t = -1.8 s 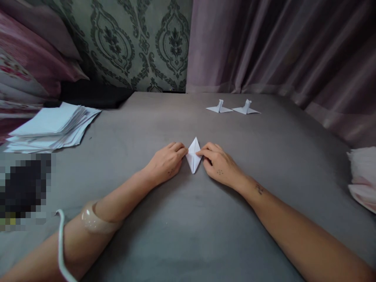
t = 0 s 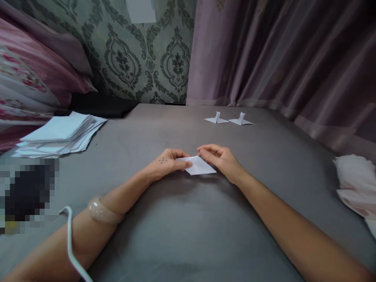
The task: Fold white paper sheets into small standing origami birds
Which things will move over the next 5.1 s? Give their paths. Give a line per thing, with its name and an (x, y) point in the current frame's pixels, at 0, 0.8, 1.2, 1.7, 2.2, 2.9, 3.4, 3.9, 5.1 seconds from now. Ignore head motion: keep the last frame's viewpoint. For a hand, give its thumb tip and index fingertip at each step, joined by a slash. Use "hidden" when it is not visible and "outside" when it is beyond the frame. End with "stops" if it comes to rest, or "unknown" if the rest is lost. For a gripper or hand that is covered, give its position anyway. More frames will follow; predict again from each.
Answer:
folded white origami paper: (197, 165) (195, 168) (197, 168) (197, 168) (196, 167) (196, 167) (196, 168) (196, 168) (195, 156)
left hand: (193, 163)/(193, 161) (185, 156)/(187, 151) (190, 173)/(195, 168) (190, 163)/(190, 167) (192, 163)/(189, 167) (191, 163)/(188, 167) (190, 165)/(188, 162) (192, 166)/(188, 165) (196, 155)/(195, 155)
right hand: (202, 150)/(199, 151) (199, 162)/(198, 158) (207, 168)/(199, 167) (204, 165)/(202, 168) (203, 163)/(203, 167) (202, 165)/(204, 167) (202, 165)/(204, 166) (201, 166)/(202, 164) (196, 154)/(197, 152)

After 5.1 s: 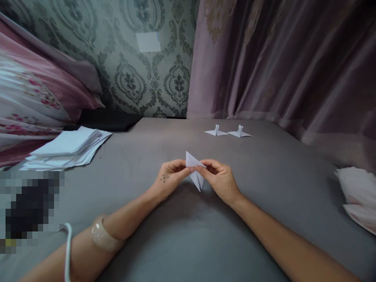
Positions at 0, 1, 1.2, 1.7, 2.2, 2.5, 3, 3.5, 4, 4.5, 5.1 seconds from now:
folded white origami paper: (195, 170) (190, 160) (193, 161) (198, 160) (193, 164) (192, 164) (193, 167) (192, 168) stops
left hand: (196, 169)/(195, 168) (189, 161)/(189, 167) (195, 166)/(195, 164) (194, 167)/(196, 162) (194, 166)/(191, 167) (195, 167)/(191, 166) (194, 167)/(188, 157) (194, 166)/(190, 167) (193, 166)/(191, 167) (193, 164)/(193, 166) (192, 170)/(191, 172)
right hand: (196, 167)/(197, 165) (198, 165)/(195, 161) (197, 163)/(196, 162) (201, 160)/(197, 161) (196, 163)/(193, 163) (191, 168)/(190, 164) (193, 165)/(190, 163) (194, 166)/(191, 163) (192, 167)/(191, 170) (192, 167)/(193, 165) (197, 169)/(198, 151)

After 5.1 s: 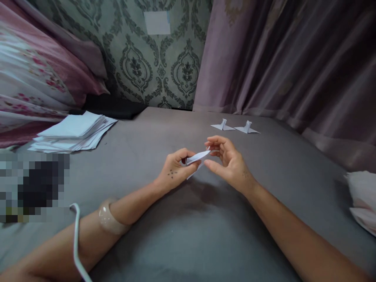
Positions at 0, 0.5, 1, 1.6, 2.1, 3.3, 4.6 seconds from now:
folded white origami paper: (197, 160) (198, 166) (200, 164) (202, 169) (203, 170) (199, 161) (198, 165)
left hand: (199, 162)/(198, 164) (196, 166)/(198, 165) (202, 167)/(204, 164) (202, 166)/(204, 168) (204, 165)/(205, 168) (201, 157)/(199, 153) (197, 157)/(196, 159)
right hand: (205, 161)/(207, 143) (201, 169)/(200, 163) (205, 164)/(204, 165) (207, 164)/(203, 168) (208, 157)/(207, 165) (198, 160)/(201, 160) (202, 159)/(199, 166)

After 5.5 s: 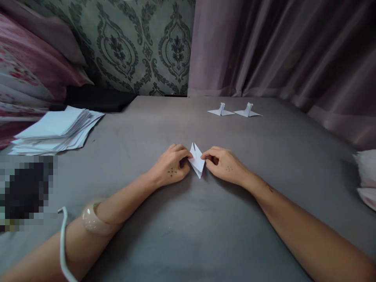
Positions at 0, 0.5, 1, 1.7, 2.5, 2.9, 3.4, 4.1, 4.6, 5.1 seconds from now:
left hand: (185, 163)/(194, 159) (190, 156)/(190, 161) (190, 155)/(188, 159) (191, 156)/(184, 162) (191, 157)/(196, 155) (192, 158)/(200, 160) (180, 162)/(190, 165) (184, 161)/(194, 162) (188, 164)/(197, 163) (188, 163)/(196, 162)
right hand: (208, 161)/(201, 160) (205, 156)/(202, 160) (203, 153)/(202, 158) (201, 154)/(204, 158) (202, 155)/(206, 156) (201, 149)/(201, 146) (197, 157)/(197, 150) (199, 159)/(196, 150) (200, 159)/(198, 150) (209, 157)/(204, 154)

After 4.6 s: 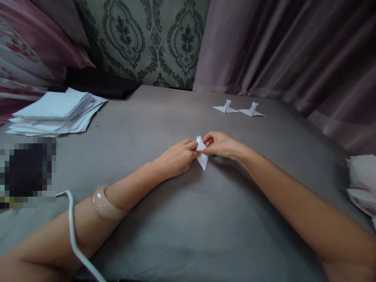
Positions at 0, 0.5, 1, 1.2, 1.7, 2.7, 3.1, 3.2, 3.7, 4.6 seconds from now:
folded white origami paper: (201, 153) (202, 153) (201, 150) (203, 151) (204, 152) (204, 152) (204, 153) (203, 153) (202, 152) (201, 139)
left hand: (193, 156)/(200, 156) (193, 155)/(200, 155) (208, 161)/(199, 148) (206, 160)/(199, 148) (205, 164)/(203, 152) (194, 160)/(205, 154) (195, 153)/(204, 152) (194, 151)/(201, 147) (199, 152)/(194, 149) (201, 135)/(197, 138)
right hand: (204, 153)/(203, 144) (213, 152)/(208, 148) (210, 149)/(203, 140) (212, 143)/(206, 138) (212, 152)/(211, 155) (214, 148)/(207, 144) (214, 155)/(201, 152) (212, 154)/(201, 152) (205, 149)/(207, 149) (207, 138)/(213, 135)

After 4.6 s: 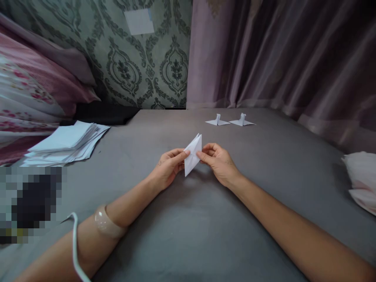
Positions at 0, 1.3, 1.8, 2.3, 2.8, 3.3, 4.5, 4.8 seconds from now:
folded white origami paper: (193, 154) (189, 155) (194, 163) (196, 162) stops
left hand: (191, 151)/(189, 153) (186, 159)/(188, 152) (186, 167)/(190, 165) (192, 166)/(189, 168) (192, 162)/(187, 168) (192, 163)/(188, 167) (189, 171)/(197, 170) (189, 175)/(195, 170)
right hand: (197, 153)/(204, 149) (202, 156)/(195, 157) (203, 166)/(199, 169) (202, 167)/(203, 169) (201, 164)/(203, 167) (201, 166)/(203, 168) (205, 169)/(197, 173) (206, 172)/(197, 175)

